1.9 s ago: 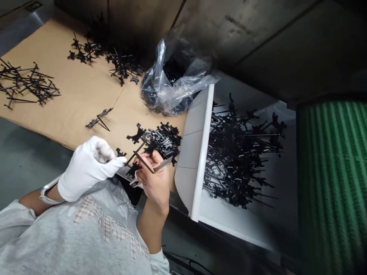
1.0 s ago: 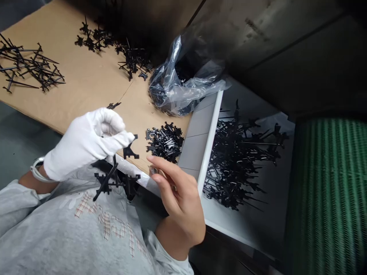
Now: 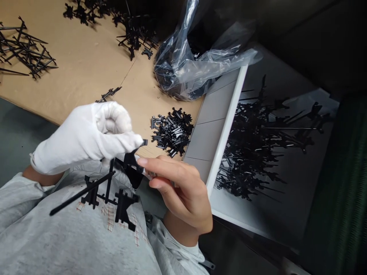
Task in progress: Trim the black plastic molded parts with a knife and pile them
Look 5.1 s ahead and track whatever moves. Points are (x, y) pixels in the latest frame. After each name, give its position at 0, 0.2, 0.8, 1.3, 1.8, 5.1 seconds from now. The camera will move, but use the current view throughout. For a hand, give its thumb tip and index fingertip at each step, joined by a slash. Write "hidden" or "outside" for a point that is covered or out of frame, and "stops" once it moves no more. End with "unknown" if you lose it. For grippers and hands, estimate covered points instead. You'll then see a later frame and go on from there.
metal utility knife: (149, 173) (148, 174) (161, 162) (159, 159) (166, 162) (161, 165)
black plastic sprue with molded parts: (109, 183) (108, 185) (110, 187) (108, 191) (121, 144) hidden
left hand: (141, 138)/(120, 135) (144, 140)/(116, 133) (146, 153)/(123, 143) (146, 157)/(120, 148) (133, 108)/(120, 111) unknown
right hand: (146, 182)/(132, 161) (147, 183)/(133, 165) (154, 169)/(154, 146) (154, 163)/(150, 143) (168, 158)/(148, 150) (154, 170)/(146, 148)

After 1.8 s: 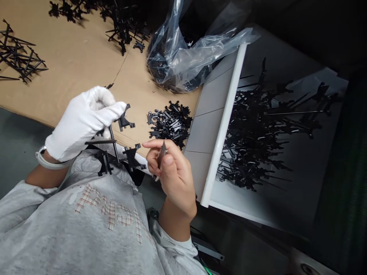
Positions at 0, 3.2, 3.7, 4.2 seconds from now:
metal utility knife: (161, 158) (153, 161) (145, 166) (142, 160)
black plastic sprue with molded parts: (115, 143) hidden hidden (116, 134)
right hand: (162, 153)/(142, 147) (147, 167)/(136, 144) (140, 171)/(128, 152) (128, 151)/(122, 144)

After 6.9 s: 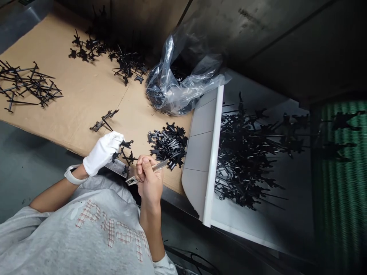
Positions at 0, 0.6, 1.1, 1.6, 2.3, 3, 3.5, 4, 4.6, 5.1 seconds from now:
metal utility knife: (149, 172) (160, 175) (160, 174) (157, 174) (151, 179) (153, 172) (163, 144) (70, 79) (120, 112) (166, 152)
black plastic sprue with molded parts: (126, 157) (133, 158) (135, 158) (134, 159) (126, 164) (128, 159) (131, 128) hidden hidden hidden
black plastic sprue with molded parts: (104, 121) (104, 121) (104, 121) (104, 121) (104, 121) (104, 121) (104, 121) (104, 121) (98, 115) (122, 138)
left hand: (125, 139)/(121, 143) (122, 133)/(119, 134) (116, 117)/(118, 124) (120, 125)/(122, 119) (130, 148)/(135, 140) (130, 140)/(129, 143) (133, 141)/(128, 129) (121, 137)/(124, 138) (101, 121)/(107, 125) (124, 138)/(130, 139)
right hand: (143, 154)/(138, 165) (150, 159)/(138, 160) (149, 158)/(137, 157) (145, 160)/(133, 159) (138, 166)/(129, 175) (144, 158)/(136, 167) (146, 125)/(135, 131) (69, 84)/(67, 82) (111, 119)/(103, 114) (140, 146)/(140, 133)

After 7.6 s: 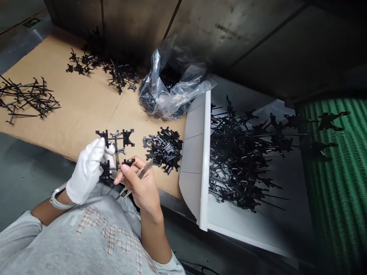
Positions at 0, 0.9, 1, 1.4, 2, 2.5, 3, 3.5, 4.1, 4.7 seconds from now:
metal utility knife: (139, 176) (132, 180) (131, 182) (124, 188) (134, 170) (138, 175) (138, 180) (135, 174) (156, 162) (140, 176)
black plastic sprue with molded parts: (116, 151) (123, 159) (123, 162) (120, 172) (113, 183) (105, 194) (101, 195) (99, 195) (105, 172) (115, 144)
right hand: (118, 162)/(126, 173) (124, 167)/(121, 171) (124, 168)/(119, 172) (119, 170)/(114, 172) (130, 172)/(118, 152) (131, 177)/(116, 166) (135, 182)/(124, 167) (133, 175)/(119, 166) (128, 157)/(129, 156) (131, 157)/(130, 164)

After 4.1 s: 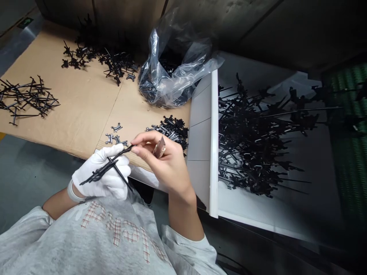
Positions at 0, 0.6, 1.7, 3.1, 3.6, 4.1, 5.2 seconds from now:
metal utility knife: (159, 150) (144, 166) (173, 148) hidden (129, 157) (151, 146) (116, 157)
black plastic sprue with molded parts: (107, 164) (116, 137) hidden (131, 141) (125, 144) (135, 136) (72, 107)
left hand: (124, 145)/(106, 165) (125, 142)/(125, 141) unknown
right hand: (129, 147)/(131, 147) (133, 148)/(133, 156) (156, 152)/(153, 130) unknown

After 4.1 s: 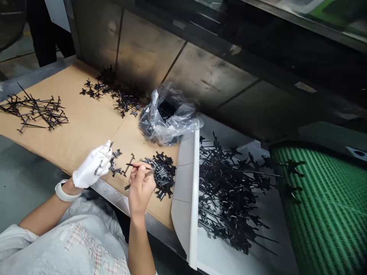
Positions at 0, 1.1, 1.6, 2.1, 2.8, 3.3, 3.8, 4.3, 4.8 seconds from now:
metal utility knife: (142, 177) (113, 184) (122, 188) (147, 187) (132, 190) (131, 197) (143, 200) (148, 191) (162, 178)
black plastic sprue with molded parts: (130, 165) (80, 125) stops
handful of black plastic parts: (106, 155) hidden (111, 196) (120, 183) (118, 192) (120, 194) (122, 196) (122, 189) (108, 177)
right hand: (139, 164)/(128, 165) (112, 184)/(110, 158) (120, 189)/(113, 167) (121, 177)/(123, 176) (129, 192)/(128, 164) (124, 199)/(124, 172) (129, 203)/(124, 175) (131, 180)/(124, 176) (150, 170)/(149, 171)

